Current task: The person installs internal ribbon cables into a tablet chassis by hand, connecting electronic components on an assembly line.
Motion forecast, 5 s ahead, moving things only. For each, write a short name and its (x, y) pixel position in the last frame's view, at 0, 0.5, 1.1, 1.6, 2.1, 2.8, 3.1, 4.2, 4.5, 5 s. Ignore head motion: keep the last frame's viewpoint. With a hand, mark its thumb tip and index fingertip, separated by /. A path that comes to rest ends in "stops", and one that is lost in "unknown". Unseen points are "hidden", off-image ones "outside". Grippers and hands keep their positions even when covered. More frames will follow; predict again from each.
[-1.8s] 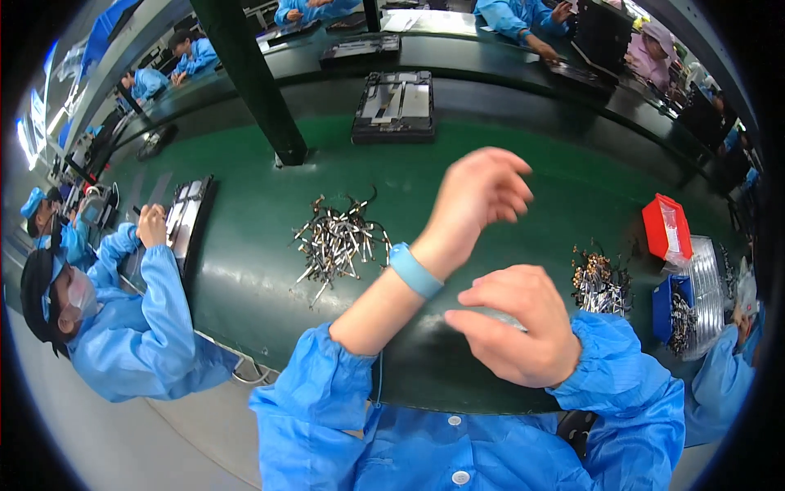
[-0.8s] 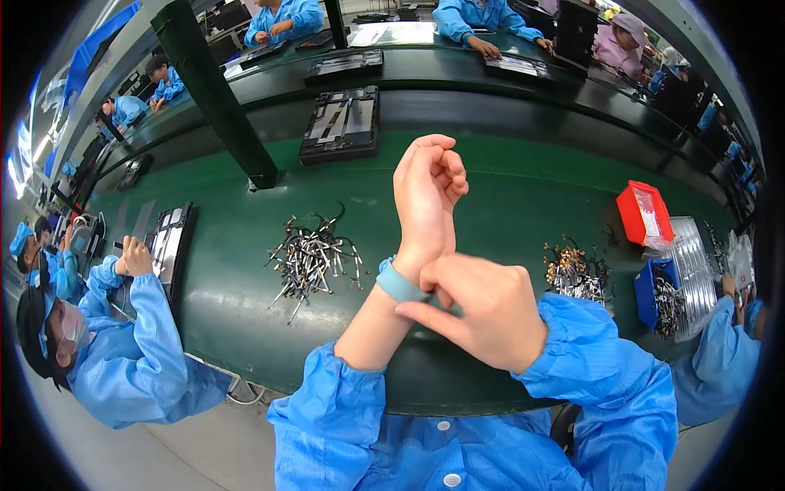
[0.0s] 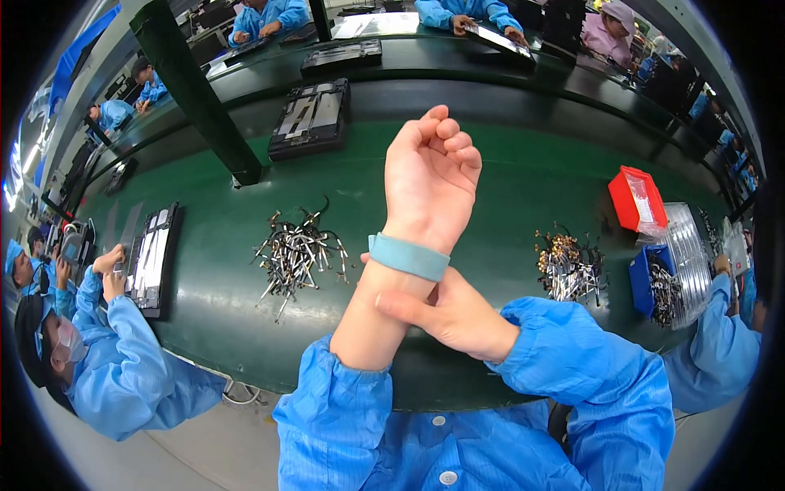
large pile of gold-tipped ribbon cables: (569, 265) (569, 265) (569, 265) (569, 265) (569, 265) (539, 267) (498, 268) (517, 252) (515, 252) (502, 262)
left hand: (431, 117)/(440, 108) (456, 117)/(459, 102) (446, 121)/(446, 109) (487, 202)/(496, 205) (507, 306)/(516, 300) (535, 325)/(552, 280) (499, 346)/(508, 298) (508, 302)/(490, 279) (507, 296)/(487, 277) (508, 301)/(497, 269)
right hand: (372, 303)/(367, 255) (393, 334)/(376, 282) (427, 368)/(424, 354) (411, 344)/(420, 327) (601, 310)/(596, 298) (607, 287)/(603, 276) (544, 295)/(537, 277) (596, 277)/(597, 265) (588, 275)/(592, 266) (588, 265)/(593, 266)

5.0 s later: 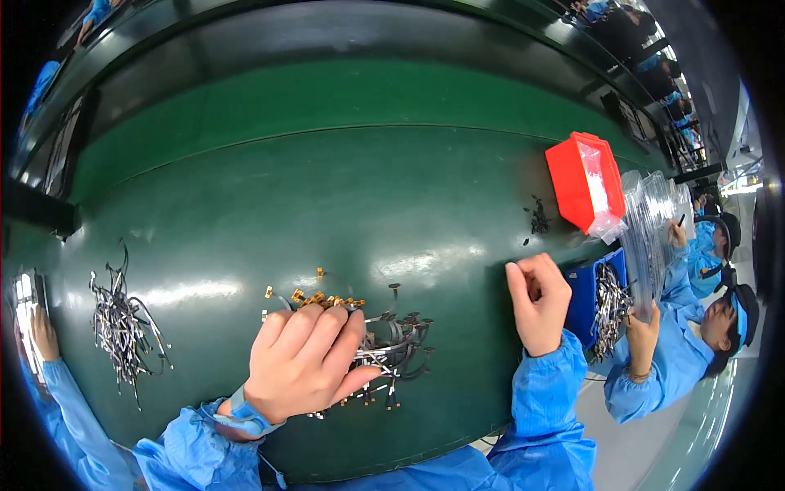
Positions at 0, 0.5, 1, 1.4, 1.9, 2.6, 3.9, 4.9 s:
large pile of gold-tipped ribbon cables: (350, 344) (351, 344) (341, 345) (329, 334) (317, 321) (330, 316) (342, 316) (317, 317)
tiny black pad: (509, 264) (504, 267) (505, 270) (362, 306) (358, 299) (409, 261) (419, 253) (359, 304)
left hand: (376, 366)/(358, 317) (381, 376)/(367, 324) (383, 371)/(366, 318) (385, 371)/(367, 326) (387, 374)/(374, 330) (383, 376)/(374, 329) (377, 372)/(367, 332) (384, 374)/(373, 329)
right hand: (509, 272)/(516, 275) (510, 277)/(510, 269) (508, 279)/(513, 271) (390, 313)/(385, 300) (397, 326)/(384, 305) (443, 275)/(433, 262) (443, 281)/(434, 263) (412, 341)/(383, 314)

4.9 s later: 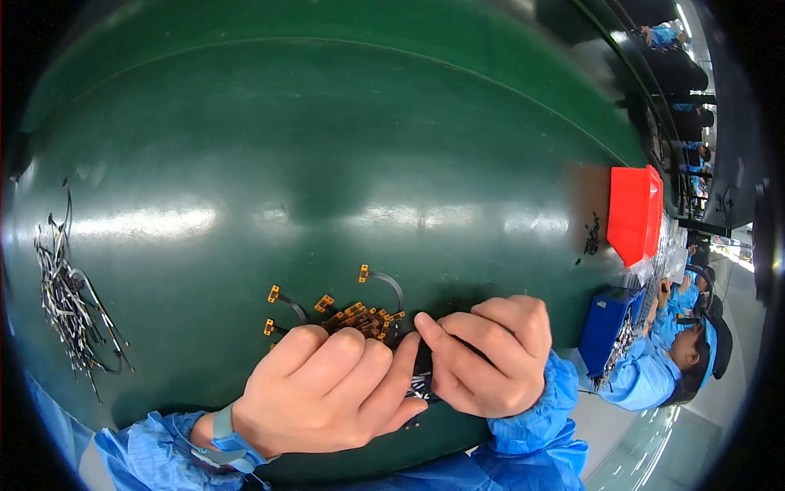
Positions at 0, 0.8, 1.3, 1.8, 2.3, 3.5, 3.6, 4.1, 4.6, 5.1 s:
large pile of gold-tipped ribbon cables: (362, 347) (365, 351) (355, 353) (353, 355) (358, 358) (329, 340) (322, 336) (289, 332) (274, 325) (257, 318)
small bunch of ribbon cables: hidden hidden hidden hidden (418, 336) (442, 313) (441, 312) (471, 298) (485, 291) (498, 290)
tiny black pad: (415, 322) (403, 348) (411, 328) hidden hidden hidden hidden hidden hidden hidden
left hand: (415, 396)/(410, 340) (408, 401)/(385, 348) (412, 409)/(376, 348) (409, 408)/(378, 340) (397, 393)/(370, 317) (381, 409)/(387, 317) (370, 407)/(380, 317) (362, 410)/(372, 315) unknown
right hand: (445, 353)/(426, 323) (442, 381)/(427, 355) (445, 374)/(426, 343) (417, 369)/(407, 316) (418, 383)/(414, 295) (462, 365)/(465, 309) (473, 352)/(477, 303) (421, 399)/(413, 348) (451, 393)/(454, 334) (420, 412)/(415, 343)

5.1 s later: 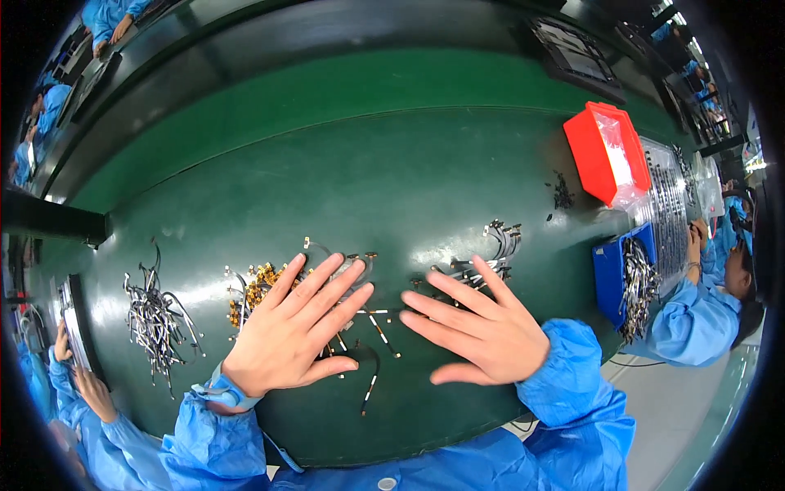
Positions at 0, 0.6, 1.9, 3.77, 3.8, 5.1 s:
large pile of gold-tipped ribbon cables: (291, 307) (290, 306) (270, 316) (301, 304) (302, 304) (337, 262)
small bunch of ribbon cables: (482, 266) (481, 263) (470, 274) (453, 323) (452, 323) (522, 305)
single black and silver ribbon cable: (373, 382) (373, 382) (421, 381) hidden hidden (471, 395)
left hand: (363, 371)/(365, 290) (365, 363)/(367, 283) (346, 391)/(349, 319) (326, 343)/(293, 268) (328, 344)/(296, 268) (370, 304)/(361, 230)
right hand: (429, 380)/(409, 317) (431, 352)/(420, 291) (453, 398)/(432, 370) (472, 291)/(476, 282) (475, 290)/(479, 280) (467, 364)/(452, 364)

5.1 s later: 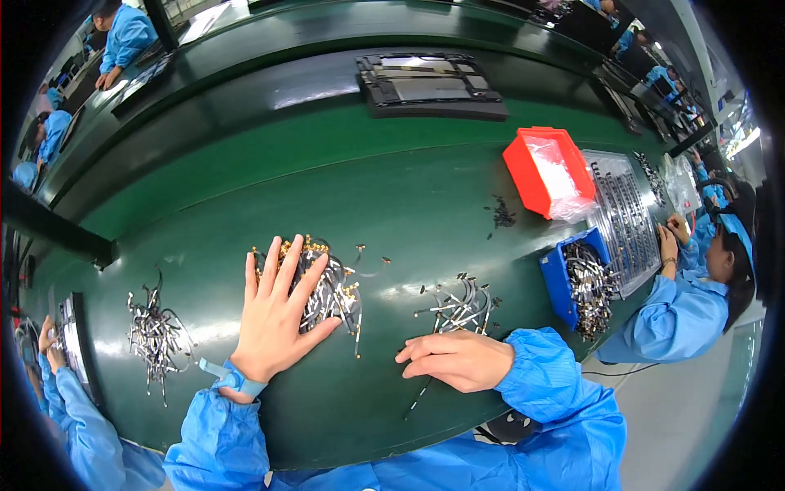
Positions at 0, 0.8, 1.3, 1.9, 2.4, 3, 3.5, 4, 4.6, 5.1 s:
large pile of gold-tipped ribbon cables: (307, 285) (357, 275) stops
single black and silver ribbon cable: (422, 392) (417, 389) (387, 393) (369, 399) (368, 400) (368, 398) (372, 400) (371, 400) (372, 406) (360, 394)
left hand: (337, 322)/(326, 259) (402, 432)/(414, 410) (394, 439)/(395, 412) (370, 453)/(357, 421) (373, 451)/(352, 422) (369, 447)/(359, 418) (372, 443)/(360, 416) (373, 447)/(354, 417) (369, 451)/(363, 410) (344, 416)/(351, 391)
right hand: (427, 373)/(410, 372) (500, 240)/(497, 229) (504, 247)/(504, 241) (410, 376)/(399, 365) (398, 374)/(395, 364) (418, 371)/(397, 366) (386, 398)/(371, 383) (396, 412)/(378, 393) (380, 394)/(370, 385) (399, 382)/(379, 363)

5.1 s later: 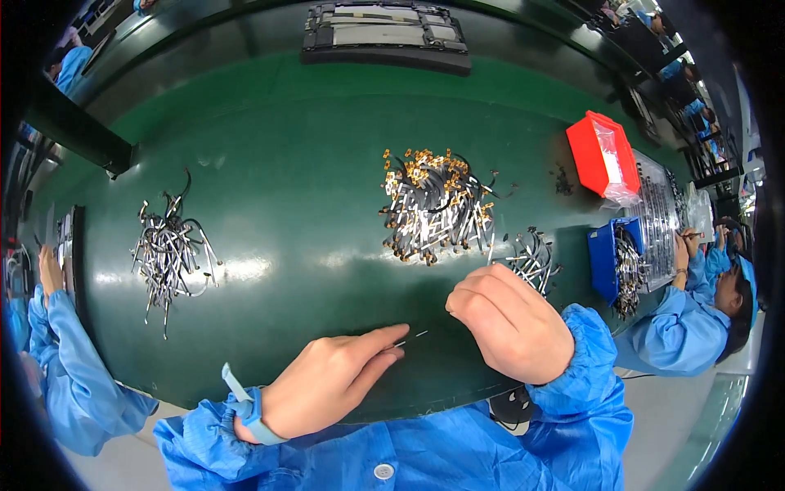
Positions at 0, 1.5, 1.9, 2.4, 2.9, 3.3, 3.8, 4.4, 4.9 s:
black tablet chassis: (386, 36) (386, 36) (386, 36) (386, 36) (386, 36) (290, 35) (288, 81) (315, 350) (315, 338)
single black and silver ribbon cable: (418, 335) (416, 332) (292, 284) (192, 234) (177, 48) (230, 41) (65, 81) (202, 331) (272, 276)
left hand: (391, 361)/(402, 332) (393, 369)/(420, 348) (355, 321)/(379, 296) (189, 242)/(206, 228) (169, 57)/(190, 44) (233, 47)/(246, 47) (35, 192)/(69, 195) (212, 352)/(225, 352) (270, 299)/(288, 298)
right hand: (465, 323)/(453, 297) (439, 363)/(439, 339) (662, 199)/(648, 193) (612, 154)/(611, 155) (602, 100)/(596, 88) (349, 40)/(368, 27) outside (342, 226)/(311, 170) (403, 316)/(399, 241)

